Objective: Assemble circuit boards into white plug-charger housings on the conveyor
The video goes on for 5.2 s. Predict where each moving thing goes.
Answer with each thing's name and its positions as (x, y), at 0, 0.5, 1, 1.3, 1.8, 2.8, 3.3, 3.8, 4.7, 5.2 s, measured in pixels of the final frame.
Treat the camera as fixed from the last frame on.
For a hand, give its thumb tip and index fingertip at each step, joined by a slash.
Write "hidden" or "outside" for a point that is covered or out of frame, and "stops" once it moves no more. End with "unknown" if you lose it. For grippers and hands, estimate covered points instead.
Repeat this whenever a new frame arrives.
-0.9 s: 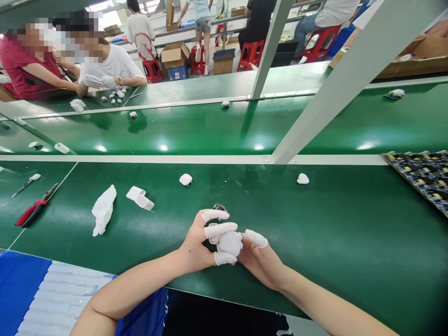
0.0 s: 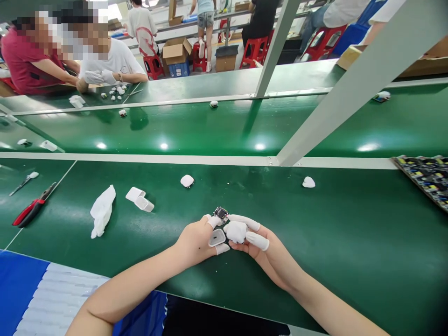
white charger housing: (217, 238) (223, 240) (219, 242) (218, 242) (221, 242) (228, 247) (227, 242) (227, 240) (236, 266) (233, 254)
circuit board with white cap: (236, 231) (235, 231) (226, 241) (225, 242) (227, 242) (229, 246) (228, 237) (229, 241) hidden hidden
left hand: (225, 247)/(223, 224) (227, 254)/(225, 235) (225, 254)/(221, 236) (225, 254)/(218, 238) (225, 253)/(219, 237) (235, 253)/(226, 238) (226, 250)/(226, 228) (223, 245)/(225, 225) (221, 292)/(214, 282) (228, 260)/(220, 248)
right hand: (243, 230)/(229, 218) (235, 234)/(229, 215) (226, 250)/(223, 230) (225, 251)/(219, 229) (225, 250)/(220, 232) (223, 244)/(228, 232) (224, 245)/(224, 221) (225, 252)/(222, 236) (235, 264)/(227, 255) (232, 261)/(227, 251)

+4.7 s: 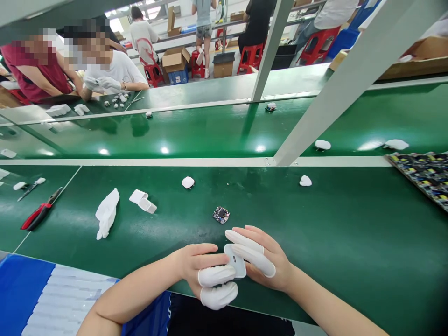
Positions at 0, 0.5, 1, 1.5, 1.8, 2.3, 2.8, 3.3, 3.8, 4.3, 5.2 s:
white charger housing: (236, 261) (232, 247) (228, 132) hidden hidden hidden hidden hidden hidden hidden hidden
circuit board with white cap: (188, 183) (188, 183) (188, 183) (188, 183) (184, 192) (228, 228) (223, 241) (240, 243) (244, 251) (250, 248) (244, 221)
white charger housing: (148, 206) (148, 206) (148, 206) (148, 206) (148, 206) (148, 206) (148, 206) (148, 206) (158, 209) (197, 224) (223, 243)
left hand: (223, 288)/(216, 279) (228, 256)/(220, 244) (196, 140)/(193, 141) (190, 163)/(186, 157) (187, 200)/(190, 189) (224, 238)/(217, 210) (217, 248)/(218, 246) (139, 215)/(140, 208) (159, 218)/(158, 202) (197, 234)/(186, 202) (230, 260)/(233, 227)
right hand: (235, 260)/(228, 251) (233, 258)/(228, 248) (232, 244)/(223, 226) (233, 240)/(221, 223) (231, 231)/(225, 211) (227, 235)/(226, 212) (233, 254)/(220, 227) (253, 235)/(229, 229) (255, 272)/(230, 228) (255, 272)/(232, 220) (253, 213)/(237, 210)

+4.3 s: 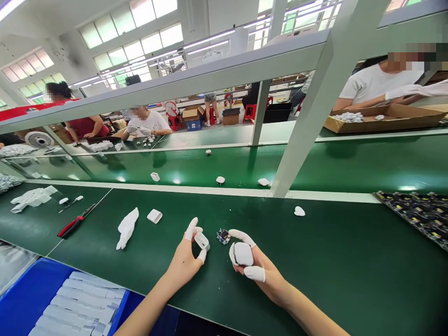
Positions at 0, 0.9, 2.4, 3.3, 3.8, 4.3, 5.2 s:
circuit board with white cap: (242, 254) (238, 233) (232, 239) (229, 244) (227, 248) (225, 248) (228, 251)
white charger housing: (202, 241) (224, 261) (224, 250) (223, 251) stops
left hand: (201, 250)/(194, 219) (230, 278)/(234, 247) (225, 265)/(223, 226) (229, 283)/(233, 241) (226, 267)/(225, 226) stops
right hand: (244, 270)/(229, 232) (245, 227)/(234, 227) (235, 240)/(232, 231) (230, 249)/(229, 237) (233, 257)/(225, 238) (231, 258)/(222, 238) (228, 260)/(222, 245)

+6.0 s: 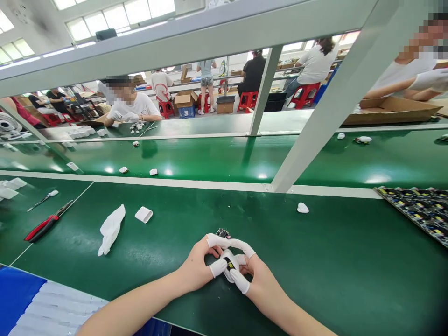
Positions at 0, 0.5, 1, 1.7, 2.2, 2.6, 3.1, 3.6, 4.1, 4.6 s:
circuit board with white cap: (230, 264) (229, 263) (231, 264) (232, 267) (231, 263) (236, 278) (232, 272) (234, 274) (231, 265) (228, 273)
white charger housing: (229, 265) (228, 269) (231, 271) (230, 272) (231, 268) (234, 278) (231, 277) (232, 278) (230, 266) (230, 270)
left hand: (226, 264)/(231, 248) (231, 267)/(222, 249) (234, 276)/(224, 255) (233, 277)/(224, 258) (232, 266)/(223, 255) (236, 284)/(228, 263) (231, 269)/(226, 259) (236, 272)/(228, 261) (228, 268)/(229, 253) (217, 273)/(231, 266)
right hand: (226, 271)/(226, 244) (223, 269)/(223, 251) (225, 269)/(220, 254) (224, 277)/(219, 256) (227, 272)/(221, 254) (228, 291)/(221, 260) (227, 277)/(223, 257) (228, 281)/(222, 257) (228, 274)/(224, 245) (229, 283)/(221, 247)

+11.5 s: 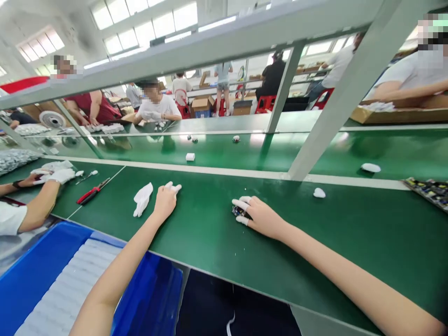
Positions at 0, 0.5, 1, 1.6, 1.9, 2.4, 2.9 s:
white charger housing: (172, 189) (242, 198) (241, 207) (245, 216) (242, 216) (241, 210) (242, 214)
circuit board with white cap: (238, 210) (263, 198) (254, 208) (253, 215) (251, 215) (249, 214) (247, 216)
left hand: (177, 195)/(181, 187) (244, 196)/(246, 190) (247, 222)/(247, 196) (254, 231)/(252, 208) (252, 227)/(249, 204) (246, 218)/(249, 205) (247, 220)/(255, 209)
right hand: (240, 219)/(232, 204) (269, 196)/(257, 193) (263, 209)/(251, 198) (257, 212)/(249, 212) (257, 211)/(246, 215) (256, 212)/(248, 217) (252, 212)/(247, 221)

